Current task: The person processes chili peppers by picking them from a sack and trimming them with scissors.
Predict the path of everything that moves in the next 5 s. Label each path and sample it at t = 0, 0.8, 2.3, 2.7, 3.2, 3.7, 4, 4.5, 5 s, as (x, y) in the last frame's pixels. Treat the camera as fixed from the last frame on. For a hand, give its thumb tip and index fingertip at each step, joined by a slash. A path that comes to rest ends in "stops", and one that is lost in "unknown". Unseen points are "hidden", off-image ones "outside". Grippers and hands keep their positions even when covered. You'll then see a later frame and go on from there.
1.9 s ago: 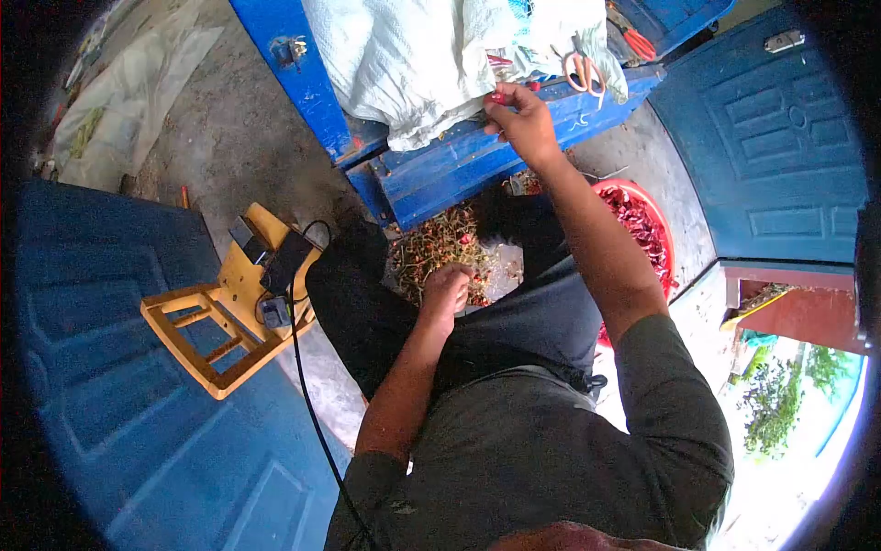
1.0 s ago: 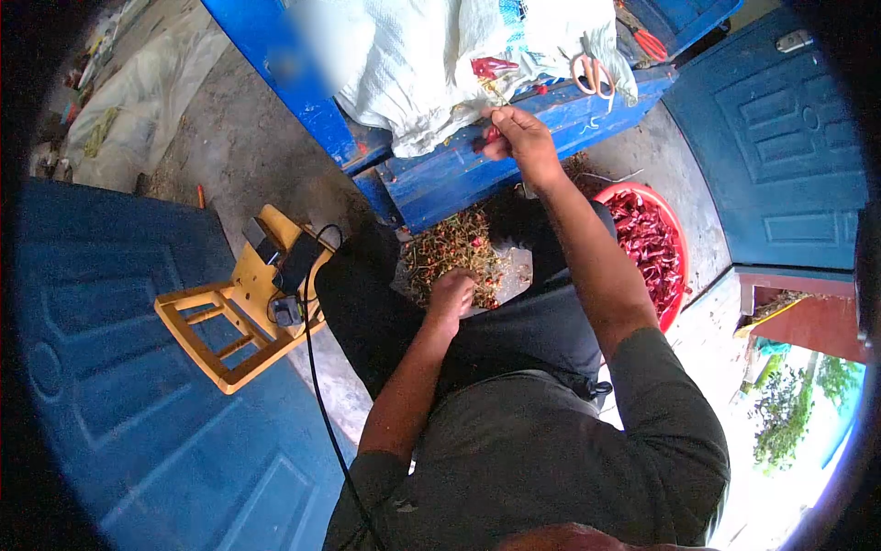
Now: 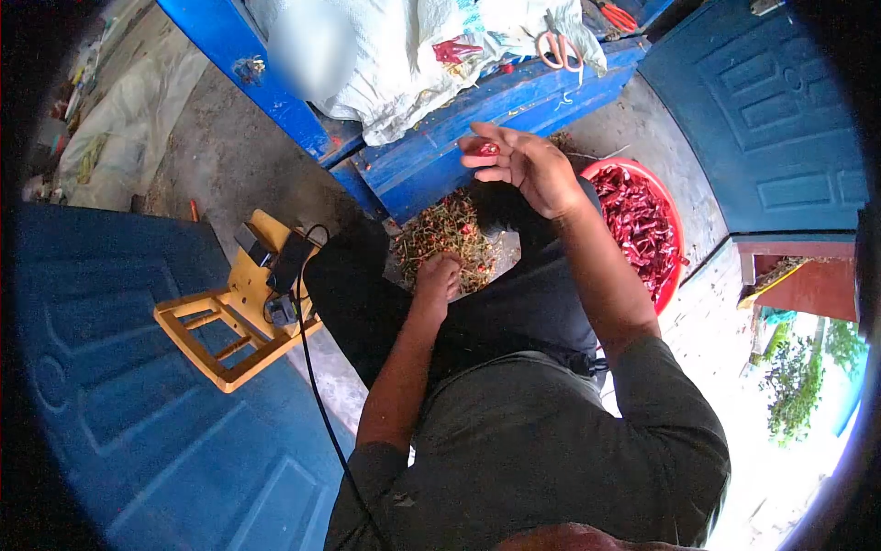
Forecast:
dried red chili pepper: (483, 149) (461, 283) (448, 296) (450, 295) (448, 286) (448, 287) (450, 285) (450, 277) (444, 288)
left hand: (455, 262)/(459, 260) (454, 260)/(459, 260) (440, 262)/(450, 267) (440, 260)/(450, 263) stops
right hand: (511, 133)/(475, 130) (471, 280)/(466, 275) (456, 293)/(456, 278) (457, 292)/(459, 279) (454, 294)/(461, 283) (453, 278)/(457, 267) (453, 277)/(455, 266) (456, 268)/(457, 256) (444, 268)/(452, 255)

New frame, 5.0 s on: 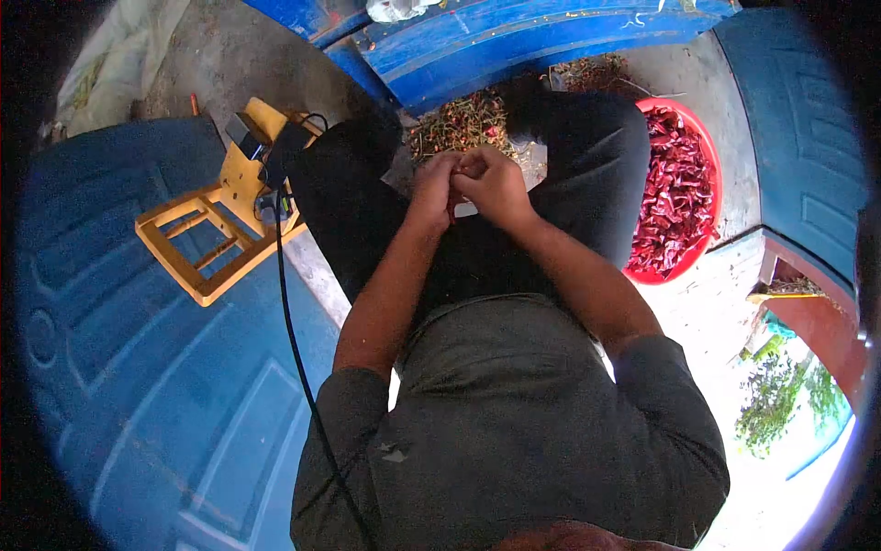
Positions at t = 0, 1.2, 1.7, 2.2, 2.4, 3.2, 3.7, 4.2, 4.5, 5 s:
pink-handled scissors: outside outside outside outside (661, 40) (534, 161) stops
dried red chili pepper: (453, 201) (457, 186) (466, 175) (465, 153) (470, 151) (473, 156) (478, 159) (478, 156) (478, 154) (472, 149)
left hand: (452, 159)/(464, 159) (450, 156)/(462, 162) (460, 164)/(463, 170) (460, 152)/(469, 158) (461, 155)/(469, 162) (467, 159)/(475, 160) (471, 158)/(477, 163) (472, 160)/(474, 168) (471, 159)/(476, 166) (465, 151)/(473, 152)
right hand: (456, 177)/(468, 163) (462, 153)/(477, 149) (640, 36)/(642, 35) outside (647, 39)/(644, 31) (529, 189)/(539, 165) (537, 186)/(543, 162) (543, 191)/(548, 167) (547, 170)/(556, 164) (541, 175)/(556, 176)

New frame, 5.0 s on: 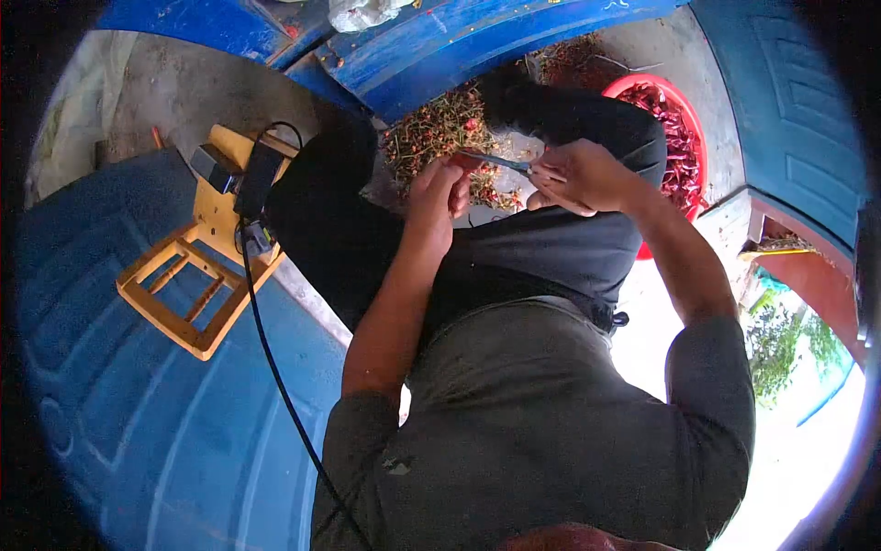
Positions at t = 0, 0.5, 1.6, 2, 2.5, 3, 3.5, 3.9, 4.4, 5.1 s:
pink-handled scissors: (534, 172) (522, 193) (538, 195) (637, 55) outside stops
dried red chili pepper: (464, 164) (458, 163) (471, 166) (465, 173) (458, 163) (590, 106) hidden hidden hidden hidden
dried red chili pepper: hidden hidden hidden hidden hidden hidden hidden hidden outside (485, 181)
left hand: (456, 167)/(464, 167) (453, 169)/(457, 168) (458, 184)/(460, 185) (459, 186)/(460, 187) (452, 172)/(453, 177) (465, 188)/(469, 185) (476, 188)/(481, 184) (453, 185)/(458, 181) stops
right hand: (539, 184)/(555, 182) (518, 197)/(521, 201) (523, 211)/(535, 212) (631, 55)/(636, 63) outside (609, 113)/(606, 104) (613, 4)/outside outside outside (487, 183)/(483, 180)

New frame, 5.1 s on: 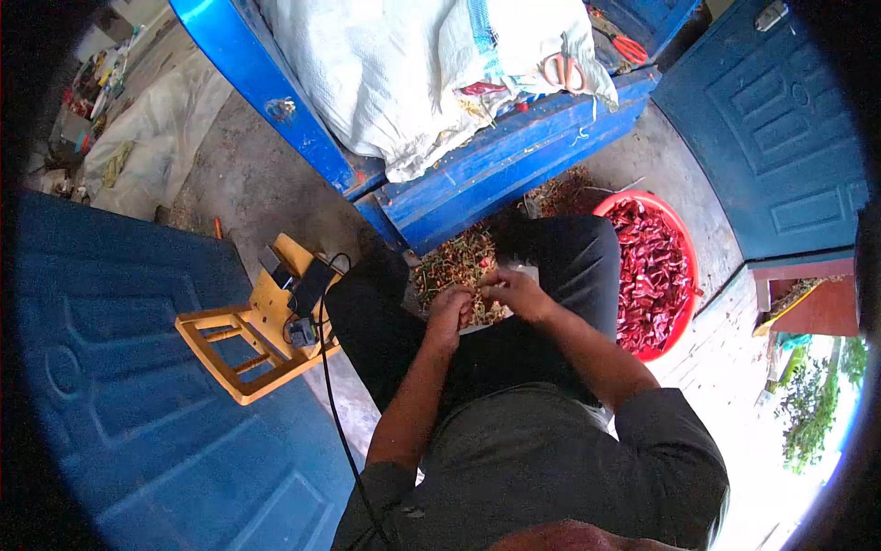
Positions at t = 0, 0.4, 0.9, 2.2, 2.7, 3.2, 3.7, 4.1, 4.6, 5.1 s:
dried red chili pepper: (485, 288) (459, 319) (460, 312) (475, 281) (471, 284) (472, 294) hidden hidden hidden hidden
dried red chili pepper: hidden hidden hidden hidden hidden hidden hidden hidden (497, 108) (466, 318)
left hand: (465, 294)/(470, 293) (455, 290)/(464, 289) (450, 284)/(464, 287) (469, 285)/(472, 292) (471, 287)/(475, 286) (469, 287)/(474, 286) (485, 290)/(491, 288) (463, 292)/(467, 289) stops
right hand: (485, 289)/(483, 288) (465, 314)/(460, 314) (460, 302)/(462, 296) (479, 264)/(475, 275) (497, 258)/(499, 261) (475, 285)/(476, 278) (637, 225)/(643, 216) (464, 90)/(471, 83) (483, 114)/(484, 101) (478, 312)/(470, 305)

